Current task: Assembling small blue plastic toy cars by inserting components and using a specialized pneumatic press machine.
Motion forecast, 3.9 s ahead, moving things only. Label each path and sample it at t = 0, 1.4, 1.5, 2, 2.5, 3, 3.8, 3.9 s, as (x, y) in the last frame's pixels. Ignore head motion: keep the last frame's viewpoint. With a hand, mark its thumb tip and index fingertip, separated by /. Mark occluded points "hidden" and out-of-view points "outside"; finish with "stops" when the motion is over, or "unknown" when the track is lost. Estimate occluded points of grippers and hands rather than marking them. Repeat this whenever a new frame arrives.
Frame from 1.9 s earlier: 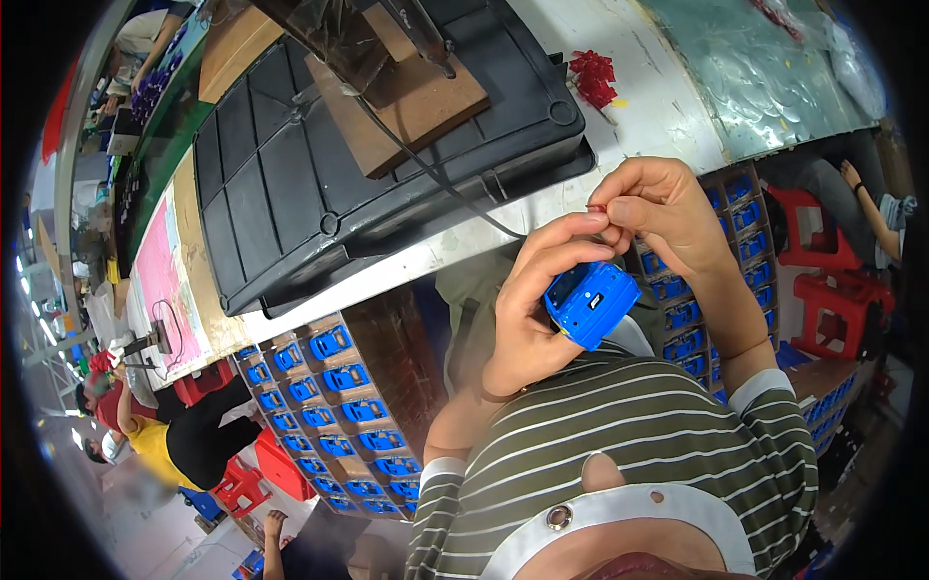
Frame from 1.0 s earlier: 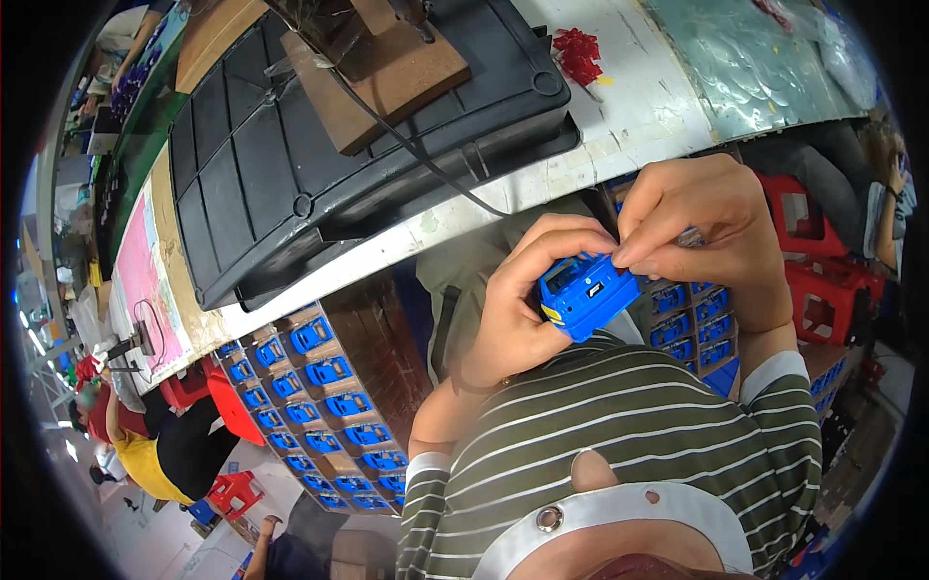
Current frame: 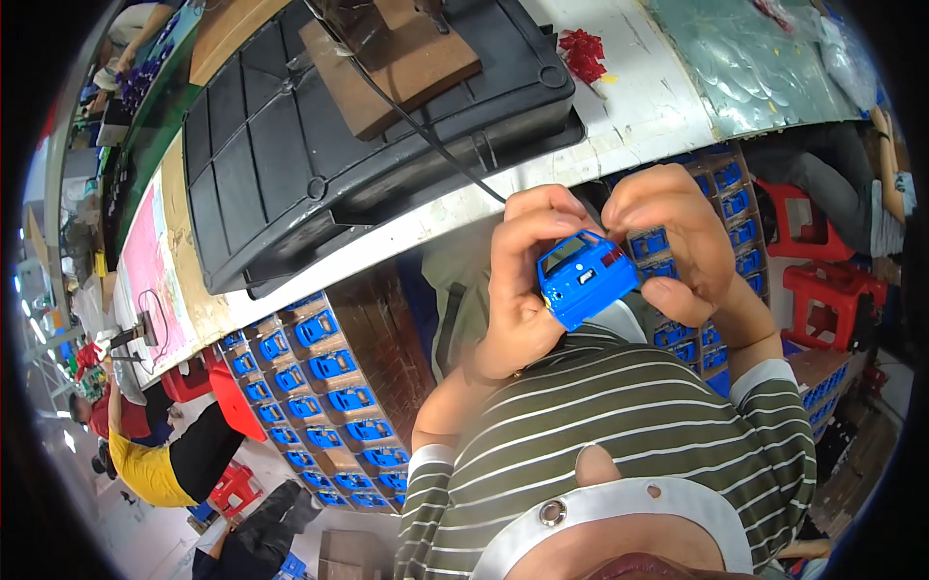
blue toy car shell: (586, 278) (567, 71) (557, 70) (549, 63) (554, 58) (557, 57) (548, 50) (547, 50)
left hand: (607, 289)/(572, 219) (418, 98)/(499, 73) (415, 99)/(492, 79) (407, 106)/(471, 115) (412, 106)/(470, 94) (413, 109)/(454, 106) (399, 99)/(444, 100) (400, 98)/(443, 100)
right hand: (641, 301)/(620, 211) (563, 129)/outside (552, 132)/outside (522, 165)/outside (568, 76)/outside (546, 126)/outside (532, 170)/outside (533, 171)/outside

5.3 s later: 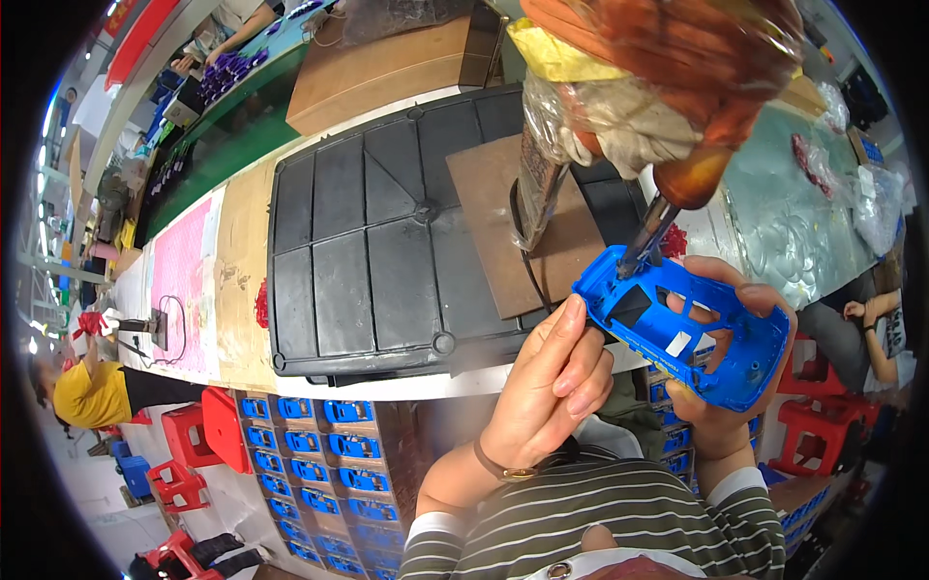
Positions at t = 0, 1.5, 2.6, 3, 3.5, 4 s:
blue toy car shell: (682, 326) (597, 416) (598, 414) (600, 419) (566, 441) (578, 436)
small red plastic taillight: hidden hidden hidden (254, 339) (342, 441) (530, 444)
left hand: (561, 299)/(595, 322) (265, 322)/(262, 316) (255, 321)/(254, 310) (246, 335)/(242, 322) (343, 450)/(342, 436) (515, 438)/(522, 429)
right hand: (647, 398)/(743, 290) (635, 418)/(581, 396) (631, 416)/(587, 382) (632, 428)/(588, 384) (602, 466)/(563, 395) (588, 471)/(590, 407)

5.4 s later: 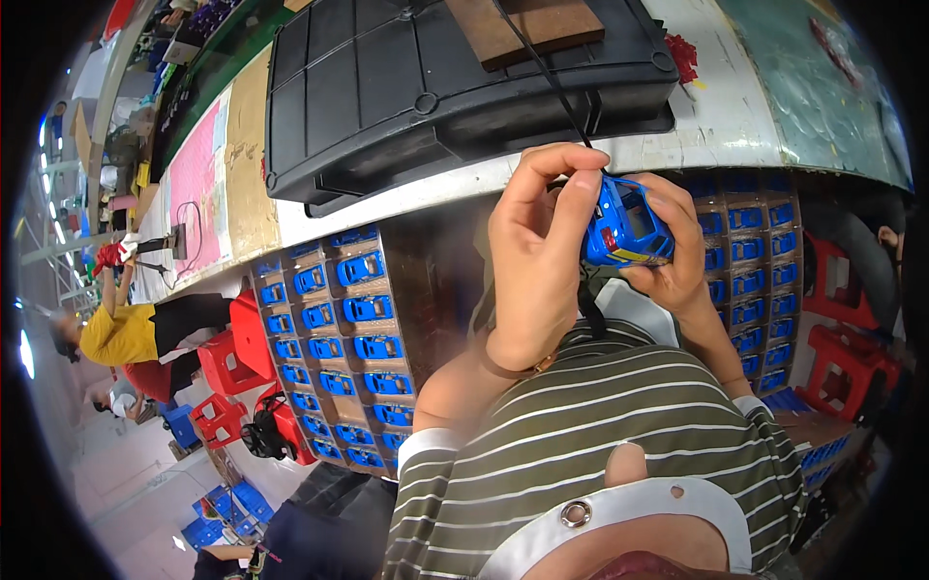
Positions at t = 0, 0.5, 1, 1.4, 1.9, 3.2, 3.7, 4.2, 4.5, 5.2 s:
blue toy car shell: (627, 223) (635, 229) (637, 226) (656, 232) (680, 238) (697, 122) (679, 56) (675, 46) (679, 38) (687, 39)
small red plastic taillight: (608, 238) (636, 242) (623, 243) (654, 249) (691, 255) hidden hidden hidden hidden hidden
left hand: (588, 173)/(589, 153) (600, 180)/(610, 152) (608, 179)/(603, 146) (635, 178)/(643, 159) (665, 184)/(684, 172) (599, 69)/(612, 70) (587, 39)/(619, 31) (568, 36)/(606, 29) (570, 31)/(608, 25) (567, 25)/(604, 19)
right hand: (612, 269)/(641, 193) (630, 287)/(645, 191) (624, 274)/(652, 195) (640, 281)/(665, 200) (667, 302)/(684, 200) (658, 189)/(734, 75) (646, 96)/outside (653, 45)/outside (677, 13)/outside (685, 8)/outside

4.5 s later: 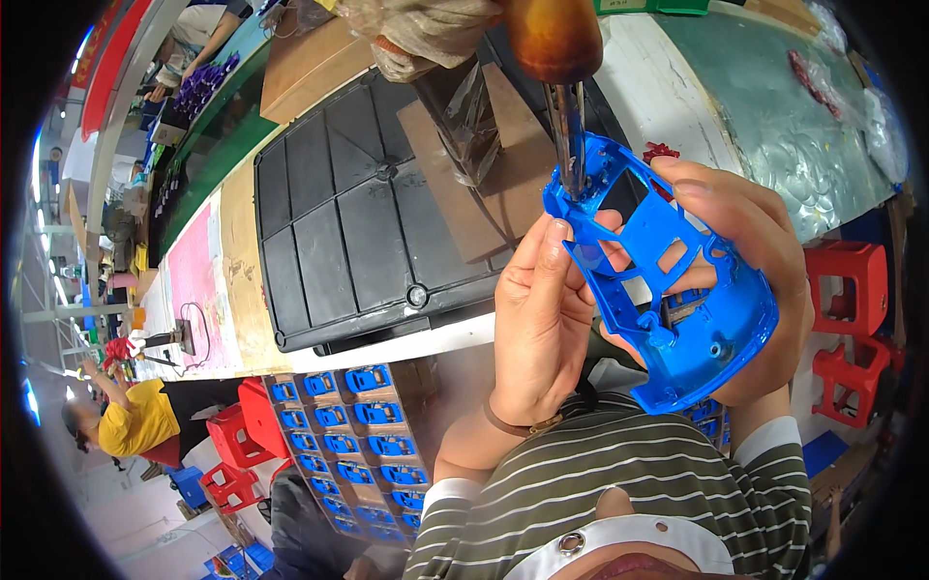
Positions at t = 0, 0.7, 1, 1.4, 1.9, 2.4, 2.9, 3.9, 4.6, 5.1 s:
right hand: (661, 291)/(675, 198) (672, 283)/(680, 204) (638, 305)/(671, 211) (629, 308)/(676, 203) (638, 284)/(659, 196) (631, 329)/(682, 199) (625, 322)/(687, 179) (623, 325)/(681, 191) (637, 285)/(679, 192) (657, 270)/(670, 223)

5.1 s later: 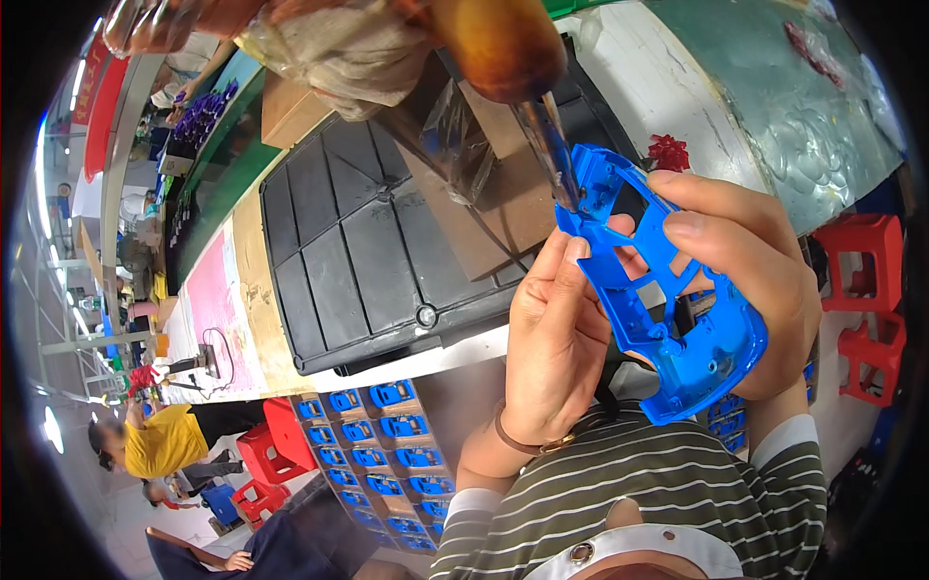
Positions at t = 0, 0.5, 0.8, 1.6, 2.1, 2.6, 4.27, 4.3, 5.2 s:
blue toy car shell: (660, 283) (681, 325) (673, 374) (534, 471) (398, 518) (397, 492) hidden hidden hidden
blue toy car shell: hidden hidden hidden (396, 530) (396, 530) (396, 530) (637, 378) (639, 376) (654, 358)
small red plastic taillight: hidden hidden hidden hidden hidden hidden (681, 132) (684, 132) (708, 289)
left hand: (573, 244)/(611, 211) (624, 305)/(620, 250) (635, 362)/(618, 310) (542, 492)/(505, 454) (403, 512)/(411, 526) (397, 507)/(402, 522) (646, 393)/(646, 354) (647, 392)/(648, 352) (663, 373)/(677, 324)
right hand: (664, 284)/(674, 235) (704, 440)/(745, 300) (707, 412)/(678, 349) (565, 470)/(521, 450) (529, 460)/(483, 446) (550, 434)/(518, 415) (698, 136)/(692, 126) (700, 134)/(694, 124) (711, 297)/(712, 274)

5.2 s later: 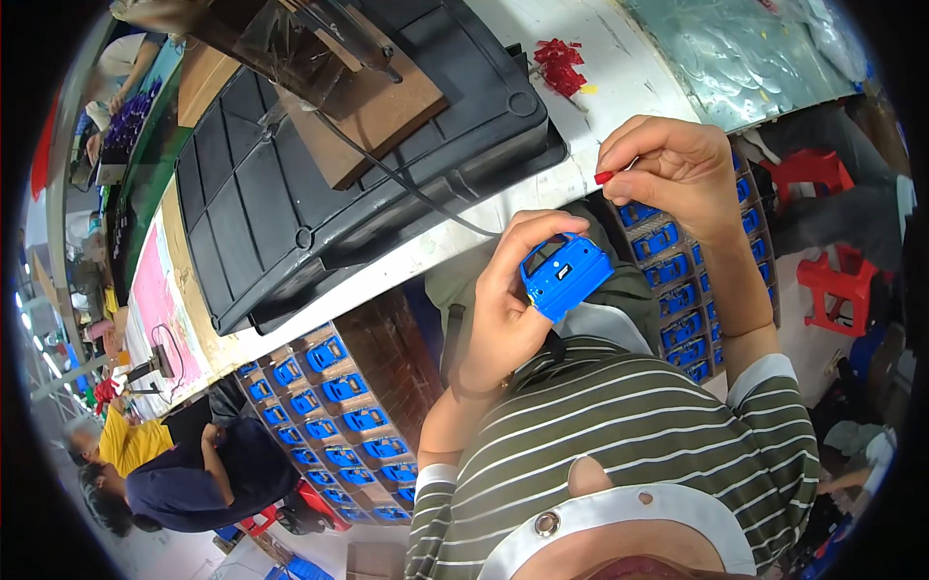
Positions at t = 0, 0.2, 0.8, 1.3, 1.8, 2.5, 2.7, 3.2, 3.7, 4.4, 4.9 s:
blue toy car shell: (566, 274) (562, 271) (595, 306) (587, 299) (585, 304) (562, 300) (566, 305) (567, 309) (534, 276) (563, 319) (558, 314)
small red plastic taillight: (604, 177) (601, 192) (592, 196) (580, 200) (570, 197) (592, 291) (589, 300) (584, 303) (535, 251) hidden hidden
left hand: (574, 286)/(578, 225) (580, 268)/(570, 224) (593, 292)/(572, 200) (590, 286)/(562, 202) (591, 290)/(552, 204) (571, 289)/(554, 228) (568, 289)/(554, 235) (564, 301)/(570, 264) (543, 293)/(511, 241) (557, 364)/(560, 346) (551, 358)/(543, 322)
right hand: (611, 186)/(605, 158) (608, 200)/(603, 176) (609, 204)/(603, 188) (587, 212)/(584, 195) (579, 208)/(572, 194) (606, 295)/(603, 286) (602, 303)/(598, 289) (598, 306)/(581, 283) (535, 329)/(561, 236) (562, 313)/(582, 289) (562, 315)/(576, 278)

